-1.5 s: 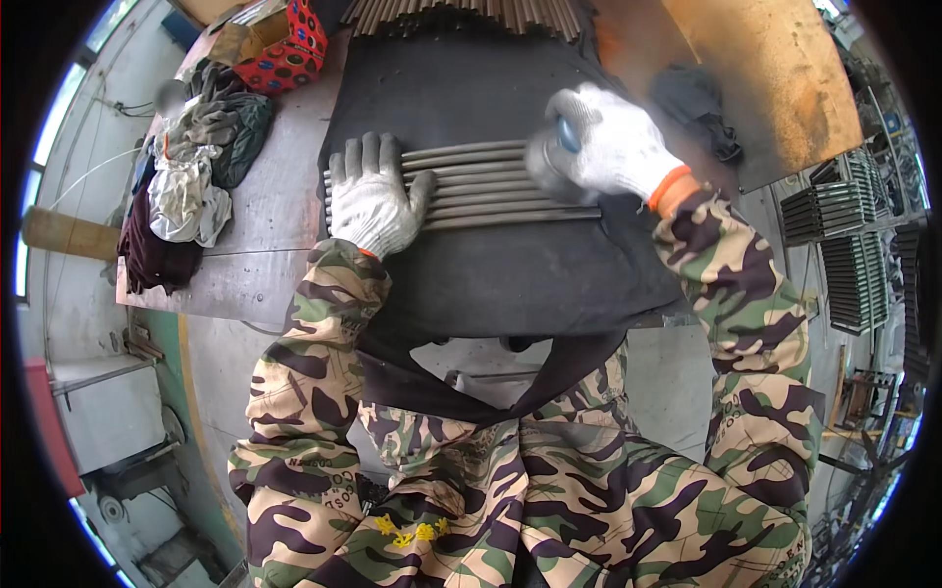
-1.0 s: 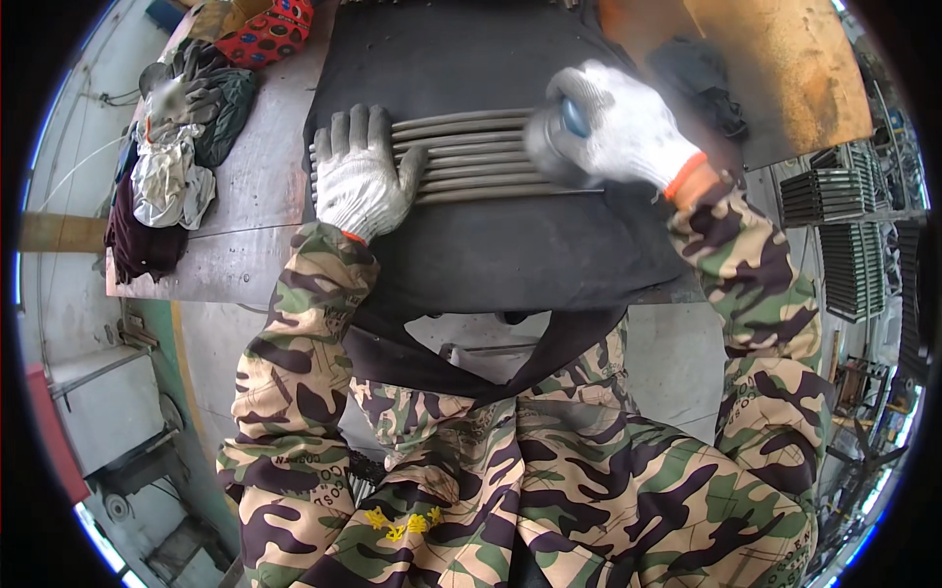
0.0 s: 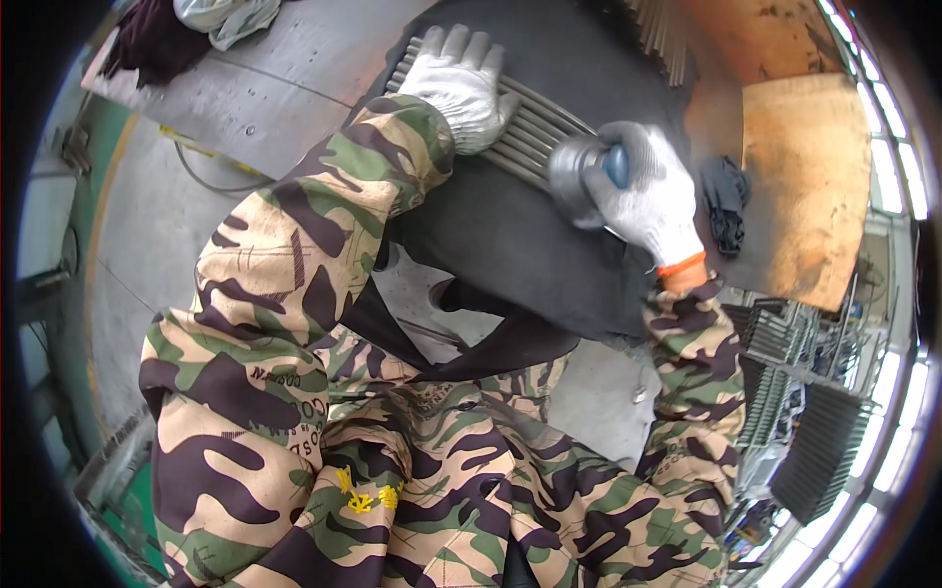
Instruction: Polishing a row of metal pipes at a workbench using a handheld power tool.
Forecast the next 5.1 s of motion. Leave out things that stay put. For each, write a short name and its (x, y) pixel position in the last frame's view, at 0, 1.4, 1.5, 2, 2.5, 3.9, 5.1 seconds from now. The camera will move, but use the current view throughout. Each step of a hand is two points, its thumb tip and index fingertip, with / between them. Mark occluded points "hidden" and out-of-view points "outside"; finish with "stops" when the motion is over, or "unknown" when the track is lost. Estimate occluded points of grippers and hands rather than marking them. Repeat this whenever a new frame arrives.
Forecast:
blue and silver orbital sander: (592, 176) (579, 137) (590, 126) (595, 149) (645, 170) (581, 149) (561, 125)
bunch of metal pipes: (527, 132) (544, 132) (541, 136) (536, 146) (552, 142) (529, 131) (540, 146)
left hand: (507, 90)/(490, 50) (510, 80)/(503, 30) (506, 86)/(498, 34) (502, 97)/(494, 47) (500, 70)/(495, 32) (497, 77)/(499, 41) (497, 91)/(503, 60)
right hand: (597, 163)/(605, 135) (585, 117)/(598, 88) (595, 102)/(610, 79) (602, 126)/(623, 100) (651, 155)/(668, 132) (586, 131)/(599, 102) (569, 108)/(582, 78)

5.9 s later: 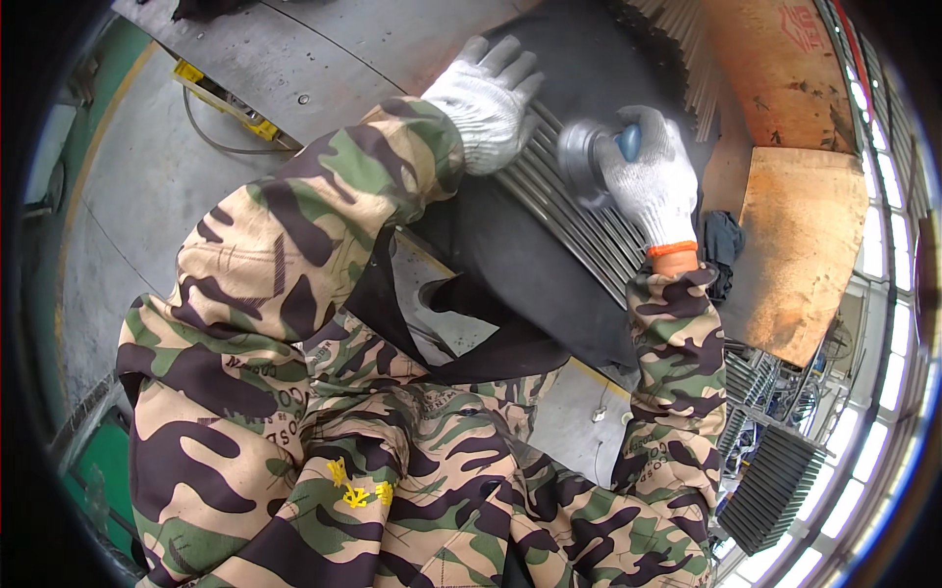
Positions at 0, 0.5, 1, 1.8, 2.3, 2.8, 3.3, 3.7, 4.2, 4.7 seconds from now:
blue and silver orbital sander: (599, 157) (589, 158) (593, 181) (572, 169) (586, 170) (579, 172) (573, 173) (584, 204) (618, 220) (624, 243)
bunch of metal pipes: (556, 185) (550, 187) (545, 177) (544, 169) (559, 178) (556, 178) (542, 172) (547, 163) (538, 167) (528, 157)
left hand: (521, 111)/(532, 68) (516, 114)/(524, 74) (526, 97)/(532, 57) (538, 105)/(546, 73) (551, 96)/(551, 69) (543, 94)/(546, 58) (531, 101)/(536, 57) (525, 96)/(529, 53) (497, 78)/(507, 49) (498, 70)/(507, 48)
right hand: (606, 139)/(621, 116) (597, 138)/(618, 113) (602, 164)/(620, 141) (582, 152)/(597, 130) (595, 157)/(611, 134) unknown

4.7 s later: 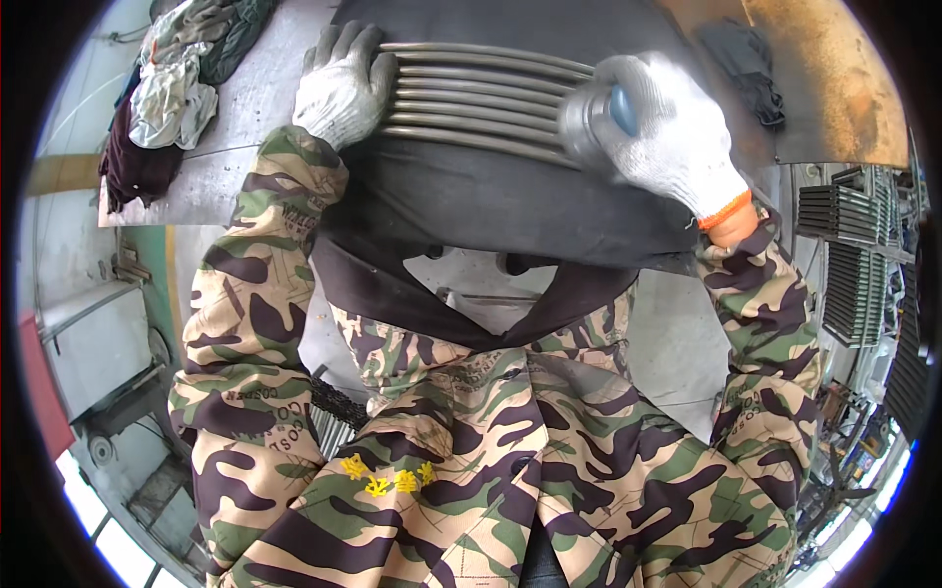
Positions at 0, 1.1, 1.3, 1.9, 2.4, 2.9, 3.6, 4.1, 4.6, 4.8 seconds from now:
blue and silver orbital sander: (601, 122) (540, 99) (586, 101) (537, 83) (502, 55) (584, 71) (610, 96) (612, 106) (596, 120) (571, 114)
bunch of metal pipes: (478, 100) (506, 102) (503, 109) (499, 99) (494, 101) (508, 99) (489, 106) (488, 111) (488, 99) (478, 102)
left hand: (384, 57)/(381, 33) (435, 47)/(415, 17) (430, 66)/(414, 34) (425, 58)/(408, 23) (423, 61)/(411, 24) (421, 44)/(411, 11) (383, 69)/(382, 48) (384, 75)/(381, 57) (395, 55)/(400, 38) (388, 55)/(389, 39)
right hand: (604, 112)/(606, 81) (541, 83)/(538, 46) (587, 81)/(584, 45) (535, 62)/(533, 26) (491, 35)/outside (581, 54)/(588, 20) (617, 87)/(613, 53) (619, 97)/(616, 65) (602, 109)/(604, 74) (578, 99)/(577, 64)

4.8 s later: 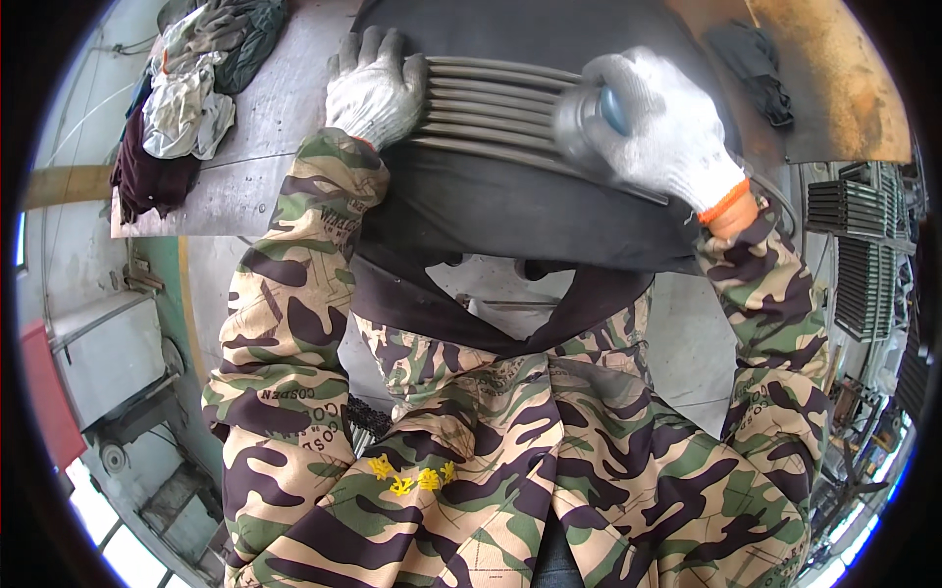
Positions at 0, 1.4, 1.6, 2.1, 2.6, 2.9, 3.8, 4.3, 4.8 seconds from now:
blue and silver orbital sander: (592, 125) (575, 99) (588, 119) (620, 116) (488, 121) (500, 97) (618, 40) (762, 127) (773, 144)
bunch of metal pipes: (497, 110) (518, 120) (530, 110) (526, 113) (490, 97) (498, 112) (509, 134) (497, 147) (493, 152)
left hand: (408, 64)/(408, 48) (434, 77)/(407, 42) (433, 56)/(402, 28) (427, 50)/(401, 25) (439, 46)/(413, 18) (435, 62)/(434, 34) (418, 94)/(399, 55) (410, 189)/(382, 66) (402, 182)/(383, 65)
right hand: (598, 111)/(597, 77) (577, 79)/(577, 46) (596, 94)/(594, 60) (630, 101)/(628, 72) (501, 95)/(494, 62) (499, 73)/(503, 37) (624, 35)/outside (764, 113)/(774, 98) (779, 129)/(792, 114)

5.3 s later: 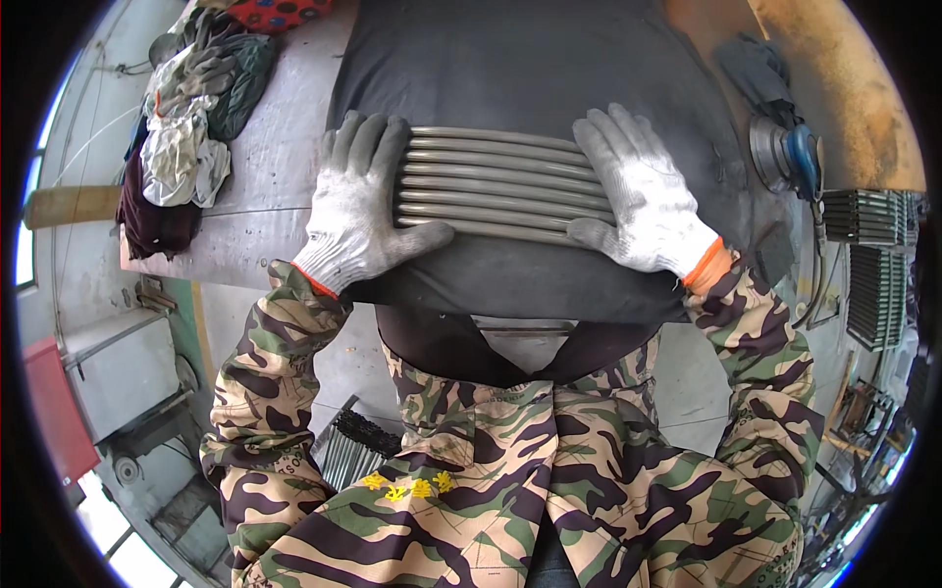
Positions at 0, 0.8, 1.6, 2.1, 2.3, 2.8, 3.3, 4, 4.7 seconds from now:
bunch of metal pipes: (493, 184) (493, 177) (482, 175) (521, 175) (511, 181) (492, 229) outside (756, 48) (534, 116)
left hand: (435, 228)/(395, 121) (434, 220)/(421, 138) (436, 197)/(425, 140) (449, 177)/(449, 162) (451, 196)/(447, 185) (441, 238)/(437, 232) (559, 170)/(569, 72) (459, 241)/(425, 148) (409, 170)/(398, 147)
right hand: (576, 226)/(585, 127) (545, 224)/(551, 154) (537, 214)/(539, 156) (556, 213)/(561, 165) (555, 213)/(553, 173) (551, 226)/(537, 208) (624, 94)/(617, 45) (657, 112)/(667, 83) (450, 117)/(447, 108)

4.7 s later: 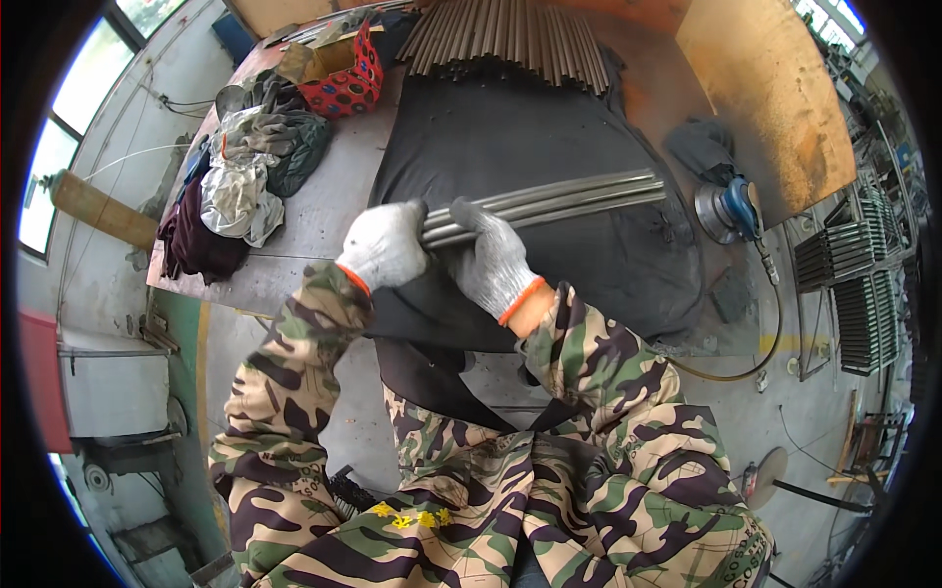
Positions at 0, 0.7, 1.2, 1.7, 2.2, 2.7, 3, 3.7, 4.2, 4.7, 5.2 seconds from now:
blue and silver orbital sander: (727, 210) (727, 210) (727, 210) (727, 210) (727, 210) (721, 202) (689, 187) (596, 188) (589, 189) (596, 194) (596, 207)
bunch of metal pipes: (523, 210) (500, 212) (502, 207) (511, 210) (510, 208) (509, 205) (510, 203) (512, 198) (509, 205) stops
left hand: (421, 249)/(414, 229) (448, 256)/(427, 189) (451, 242)/(424, 173) (436, 244)/(412, 176) (445, 229)/(421, 170) (462, 220)/(434, 174) (462, 202)/(437, 169) (469, 190)/(447, 155) (465, 205)/(444, 163) stops
right hand: (456, 209)/(454, 202) (567, 230)/(580, 178) (581, 204)/(589, 165) (646, 176)/(627, 152) (667, 171)/(647, 159) (721, 181)/(735, 162) (693, 173)/(700, 145) (600, 179)/(604, 149) (587, 180)/(592, 150) (596, 180)/(598, 153) (598, 191)/(597, 165)

